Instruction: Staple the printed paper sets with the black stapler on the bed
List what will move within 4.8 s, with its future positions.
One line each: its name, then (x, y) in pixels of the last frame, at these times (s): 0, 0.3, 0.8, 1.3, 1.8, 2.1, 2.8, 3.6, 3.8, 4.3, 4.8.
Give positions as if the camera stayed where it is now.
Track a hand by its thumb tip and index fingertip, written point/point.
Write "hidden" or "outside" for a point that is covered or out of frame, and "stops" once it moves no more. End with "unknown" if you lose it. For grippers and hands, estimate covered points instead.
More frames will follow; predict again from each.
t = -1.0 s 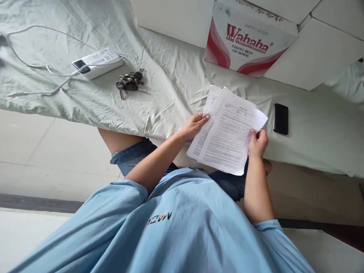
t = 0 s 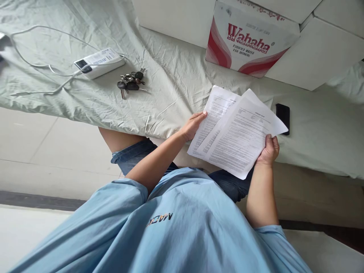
stack of printed papers: (237, 133) (242, 135) (234, 134) (231, 132) (235, 133) (232, 132) (229, 133) (231, 125) (230, 125) (269, 96) (257, 106)
left hand: (209, 111)/(212, 118) (209, 110)/(211, 117) (211, 111)/(214, 119) (214, 116)/(215, 123) (213, 117)/(214, 121) (214, 117)/(213, 120) (219, 125)/(214, 122) (220, 118)/(214, 115) (222, 120)/(216, 117) (208, 91)/(205, 88) unknown
right hand: (269, 134)/(266, 134) (280, 137)/(265, 131) (263, 127)/(262, 128) (257, 121)/(255, 121) (270, 125)/(270, 134) (263, 123)/(265, 131) (256, 123)/(259, 126) (238, 155)/(230, 150) (243, 152)/(238, 147) (274, 133)/(291, 124) (273, 129)/(283, 123)

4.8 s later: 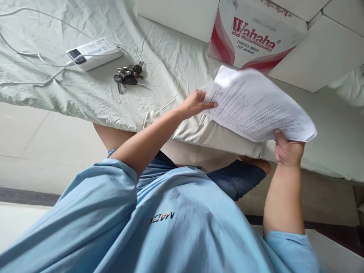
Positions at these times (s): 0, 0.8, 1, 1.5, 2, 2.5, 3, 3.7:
stack of printed papers: (259, 106) (261, 103) (259, 117) (258, 112) (251, 127) (244, 136) (251, 144) (247, 144)
right hand: (274, 130)/(284, 124) (271, 132)/(283, 126) (267, 133)/(277, 127) (263, 134)/(268, 126) (245, 156)/(245, 157) (234, 165)/(235, 165) (237, 168)/(238, 169) (235, 167)/(235, 170)

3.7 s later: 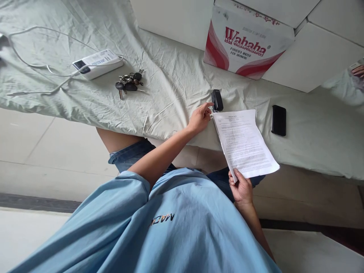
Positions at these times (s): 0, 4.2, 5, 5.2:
stack of printed papers: (245, 145) (222, 135) (226, 136) (227, 137)
left hand: (205, 116)/(215, 107) (209, 126)/(201, 129) (207, 121)/(206, 125) (206, 125)/(207, 128)
right hand: (232, 168)/(234, 170) (245, 128)/(254, 125) (252, 128)/(251, 132) (252, 128)/(251, 132)

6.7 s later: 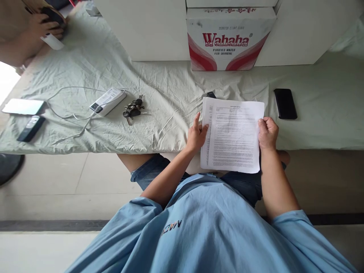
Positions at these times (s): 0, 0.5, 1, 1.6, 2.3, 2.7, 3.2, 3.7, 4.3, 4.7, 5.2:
stack of printed papers: (233, 135) (230, 136) (227, 137) (231, 134) (244, 131) (247, 115) (251, 112) (256, 119) (251, 126) (250, 139) (254, 136)
left hand: (207, 125)/(205, 120) (212, 125)/(203, 131) (210, 128)/(206, 130) (214, 129)/(212, 127) (209, 124)/(207, 120) (212, 120)/(210, 113) (214, 116)/(212, 121) (214, 128)/(212, 122) (218, 120)/(211, 130) (211, 124)/(211, 120) (203, 117)/(208, 104)
right hand: (259, 118)/(259, 124) (255, 118)/(256, 124) (258, 126)/(259, 125) (236, 161)/(231, 154) (258, 134)/(258, 130) unknown

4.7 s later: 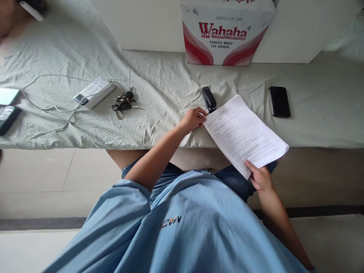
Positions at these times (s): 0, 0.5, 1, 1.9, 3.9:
stack of printed papers: (245, 136) (248, 134) (248, 130) (251, 136) (224, 124)
black stapler: (209, 99) (209, 99) (209, 99) (208, 97) (202, 86)
left hand: (206, 121)/(206, 116) (198, 113)/(204, 100) (203, 114)/(212, 102) (211, 108)/(218, 105) (201, 115)/(194, 121)
right hand: (244, 159)/(247, 152) (244, 155)/(247, 149) (240, 153)/(244, 147) (241, 157)/(242, 151) (249, 113)/(250, 117)

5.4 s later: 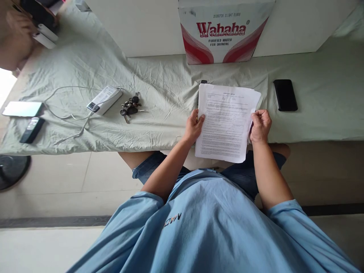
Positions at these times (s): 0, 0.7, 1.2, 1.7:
left hand: (206, 113)/(205, 114) (205, 117)/(202, 101) (206, 117)/(208, 118) (207, 114)/(208, 117)

